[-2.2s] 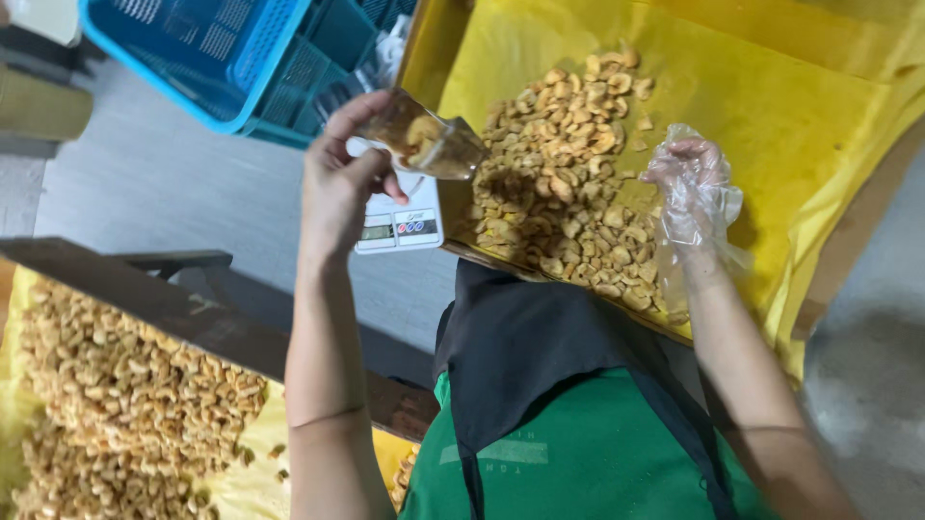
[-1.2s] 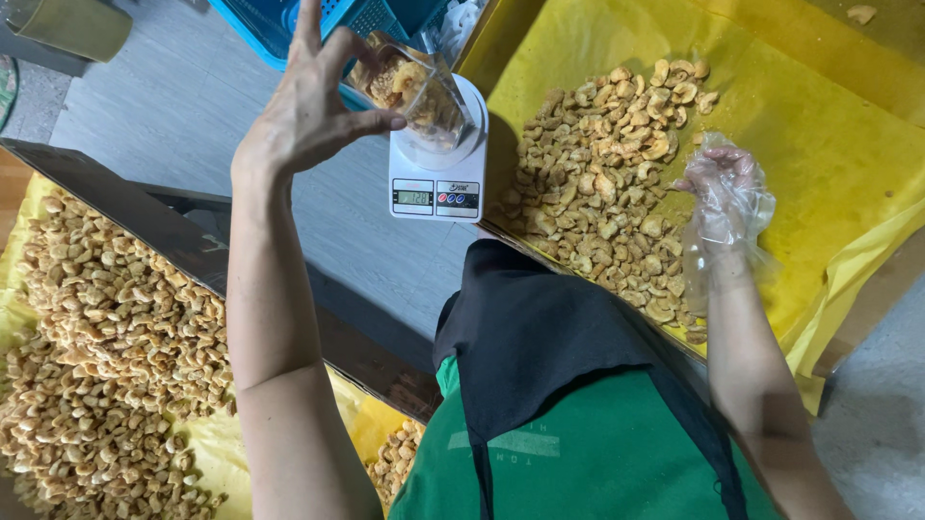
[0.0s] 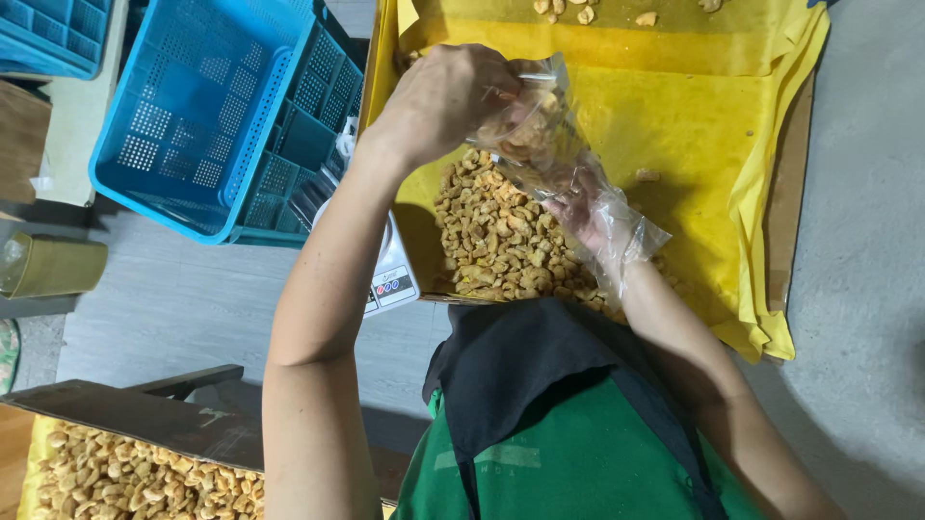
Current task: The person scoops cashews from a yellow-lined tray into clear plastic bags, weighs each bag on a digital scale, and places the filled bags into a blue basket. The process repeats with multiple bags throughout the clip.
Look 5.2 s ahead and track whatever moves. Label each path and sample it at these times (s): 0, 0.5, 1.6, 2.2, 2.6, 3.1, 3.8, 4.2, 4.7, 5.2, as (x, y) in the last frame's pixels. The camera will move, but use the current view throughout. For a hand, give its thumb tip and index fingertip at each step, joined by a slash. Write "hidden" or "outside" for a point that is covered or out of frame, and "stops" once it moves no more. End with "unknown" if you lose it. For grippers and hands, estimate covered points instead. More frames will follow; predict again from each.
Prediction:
clear plastic zip pouch: (538, 133) (579, 129) (544, 247) (537, 257) (512, 256) (218, 102) (302, 139) (346, 124) hidden hidden
left hand: (509, 103)/(514, 89) (511, 123)/(500, 38) (524, 173)/(530, 151) (528, 190)/(511, 185) (455, 202)/(424, 201) (186, 111)/(189, 74) (297, 135)/(282, 103) (355, 132)/(352, 98) (281, 101)/(302, 127) (337, 233)/(340, 224)
right hand: (584, 166)/(573, 149) (618, 164)/(597, 149) (664, 214)/(594, 150) (601, 190)/(601, 167) (542, 185)/(532, 174) (381, 83)/(369, 69) (372, 91)/(374, 90) (381, 86)/(390, 88) (435, 96)/(429, 106) (520, 198)/(499, 142)

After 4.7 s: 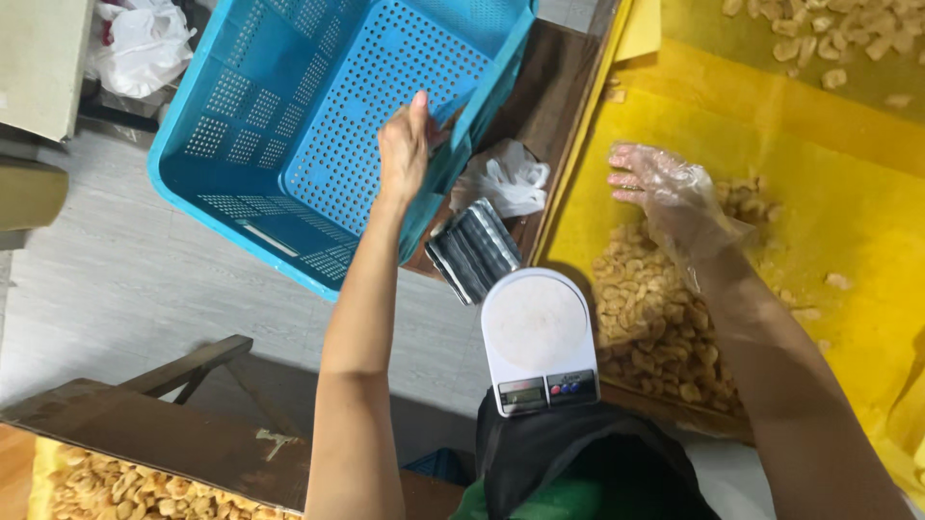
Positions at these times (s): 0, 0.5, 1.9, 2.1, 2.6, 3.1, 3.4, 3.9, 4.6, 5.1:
clear plastic zip pouch: hidden (440, 255) (748, 236) (732, 241) (755, 247) (767, 268) (780, 279) (745, 262) (730, 261) (798, 285)
left hand: (423, 100)/(431, 130) (445, 261)/(443, 245) (718, 267)/(724, 261) (721, 274)/(733, 258) (682, 274)/(712, 230) (672, 241)/(653, 224) (679, 233)/(664, 235) (690, 224)/(673, 223) (666, 213)/(651, 210) (701, 242)/(682, 220)
right hand: (647, 152)/(618, 150) (750, 319)/(736, 245) (763, 289)/(751, 295) (765, 280)/(751, 292) (800, 296)/(804, 269) (895, 322)/(864, 304) (874, 331)/(859, 308) (831, 321)/(808, 295) (803, 309)/(794, 294) (850, 315)/(858, 296)

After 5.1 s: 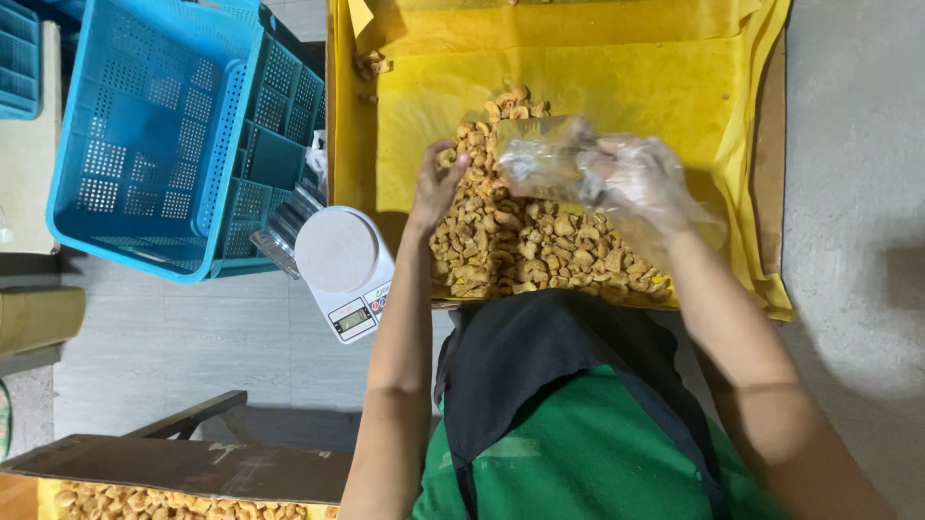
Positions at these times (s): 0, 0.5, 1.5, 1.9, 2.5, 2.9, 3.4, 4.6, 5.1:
clear plastic zip pouch: (542, 156) (502, 172) (564, 258) (553, 229) (541, 240) (446, 210) (398, 181) (495, 171) (555, 160)
handful of cashews: hidden hidden hidden hidden hidden hidden hidden (562, 163) (578, 116)
left hand: (469, 152)/(460, 143) (476, 175)/(511, 147) (543, 260)/(599, 238) (556, 242)/(586, 212) (539, 243)/(566, 217) (410, 224)/(453, 185) (379, 206)/(395, 145) (498, 200)/(489, 141) (558, 190)/(538, 126)
right hand: (592, 165)/(593, 147) (567, 155)/(558, 125) (524, 143)/(541, 77) (511, 172)/(500, 118) (534, 196)/(511, 143) (549, 189)/(571, 127) (477, 135)/(504, 70) (560, 138)/(562, 114) (633, 75)/(617, 58)

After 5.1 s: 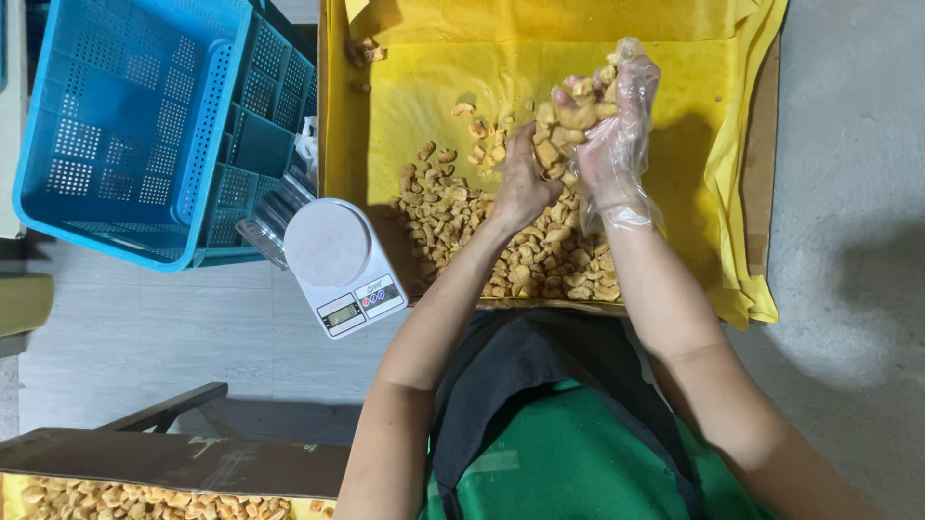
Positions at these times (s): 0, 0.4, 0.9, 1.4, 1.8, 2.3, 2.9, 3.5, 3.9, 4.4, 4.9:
clear plastic zip pouch: (549, 156) (557, 155) (542, 155) (458, 155) (462, 173) (458, 187) (497, 188) (536, 176) (537, 171) (477, 163) (483, 172)
handful of cashews: (575, 113) (573, 135) hidden hidden hidden hidden hidden hidden hidden hidden hidden
handful of cashews: hidden hidden hidden hidden hidden (511, 226) (554, 163) (548, 163) hidden hidden hidden
left hand: (552, 186)/(533, 121) (564, 185)/(534, 119) (536, 174)/(531, 120) (445, 176)/(437, 123) (453, 195)/(444, 142) (447, 216)/(442, 155) (508, 207)/(484, 158) (544, 198)/(519, 137) (534, 182)/(531, 143) (479, 175)/(468, 130) (476, 195)/(471, 140)
right hand: (631, 73)/(615, 56) (606, 117)/(603, 99) (599, 104)/(597, 76) (459, 276)/(451, 232) (511, 269)/(483, 226) (525, 259)/(492, 223) (570, 151)/(561, 127) (585, 107)/(593, 93) (592, 107)/(580, 95) (594, 141)/(602, 130) (498, 232)/(504, 183)

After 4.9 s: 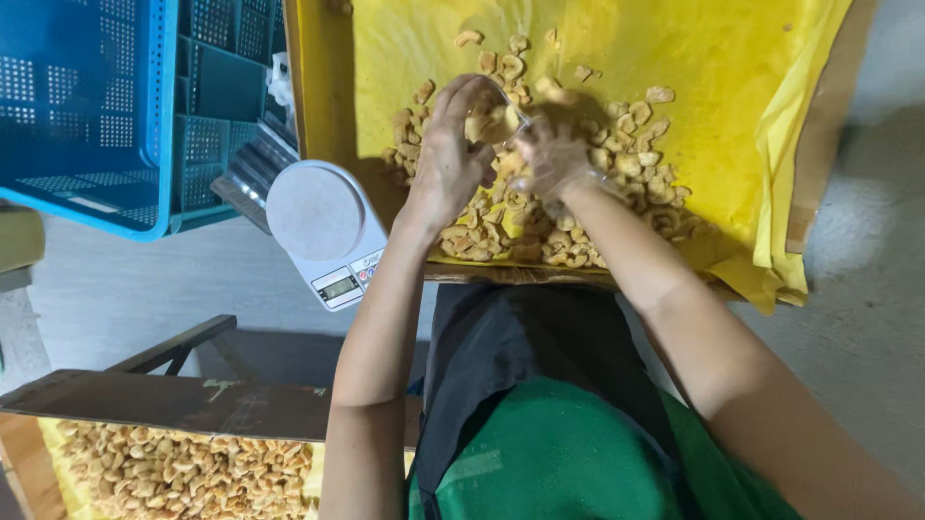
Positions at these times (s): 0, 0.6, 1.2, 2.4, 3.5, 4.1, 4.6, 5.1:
clear plastic zip pouch: (491, 120) (491, 153) (551, 129) (531, 141) (530, 136) (494, 153) (360, 196) (273, 219)
left hand: (483, 148)/(478, 80) (474, 187)/(471, 111) (548, 156)/(541, 87) (509, 175)/(520, 110) (516, 171)/(523, 108) (485, 182)/(488, 120) (320, 229)/(299, 169) (228, 240)/(195, 205)
right hand: (506, 184)/(514, 123) (539, 191)/(531, 178) (617, 96)/(614, 73) (695, 66)/(720, 48) (559, 155)/(557, 104) (619, 122)/(626, 99) (580, 122)/(584, 100) (527, 131)/(527, 110)

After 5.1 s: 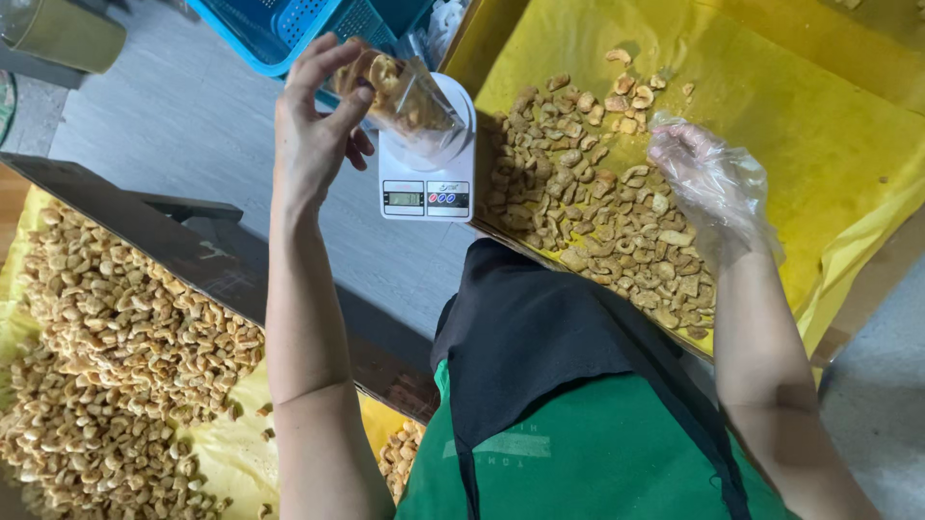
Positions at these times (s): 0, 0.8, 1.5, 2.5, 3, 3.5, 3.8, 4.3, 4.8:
clear plastic zip pouch: (405, 98) (409, 101) (497, 78) (528, 27) (581, 102) (634, 197) (636, 193) (628, 201) (625, 202)
left hand: (362, 92)/(353, 49) (391, 56)/(368, 41) (460, 13)/(443, 22) (536, 55)/(520, 10) (578, 44)/(565, 50) (675, 105)/(650, 110) (673, 133)/(671, 119) (659, 129)/(661, 123) (660, 141)/(654, 122)
right hand: (648, 143)/(654, 129) (643, 162)/(648, 146) (666, 80)/(648, 72) (660, 155)/(663, 146) (707, 91)/(694, 85) (716, 167)/(705, 146) (716, 147)/(706, 133) (715, 132)/(698, 131) (714, 143)/(704, 134)

